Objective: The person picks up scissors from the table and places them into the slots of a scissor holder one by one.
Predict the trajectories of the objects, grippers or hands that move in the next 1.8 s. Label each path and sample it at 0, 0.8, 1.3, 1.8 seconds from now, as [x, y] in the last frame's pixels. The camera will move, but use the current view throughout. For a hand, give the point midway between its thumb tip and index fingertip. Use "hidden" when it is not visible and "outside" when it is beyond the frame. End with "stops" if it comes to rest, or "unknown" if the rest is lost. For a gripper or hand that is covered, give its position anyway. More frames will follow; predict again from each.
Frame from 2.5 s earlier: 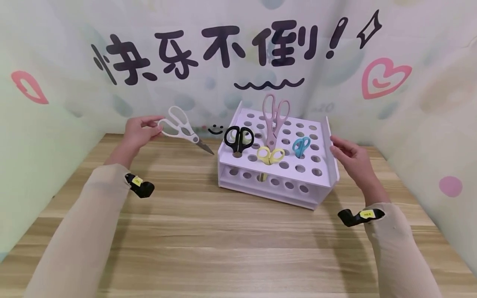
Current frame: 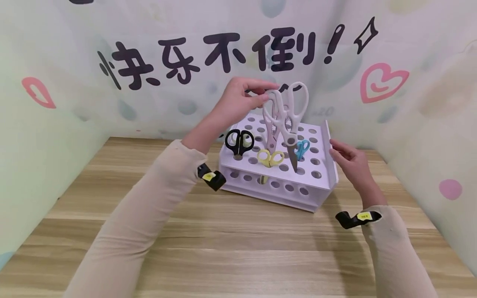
large white-handled scissors: [288, 127] [304, 146] [308, 159] hidden
left hand: [272, 92] [300, 119] [304, 134] unknown

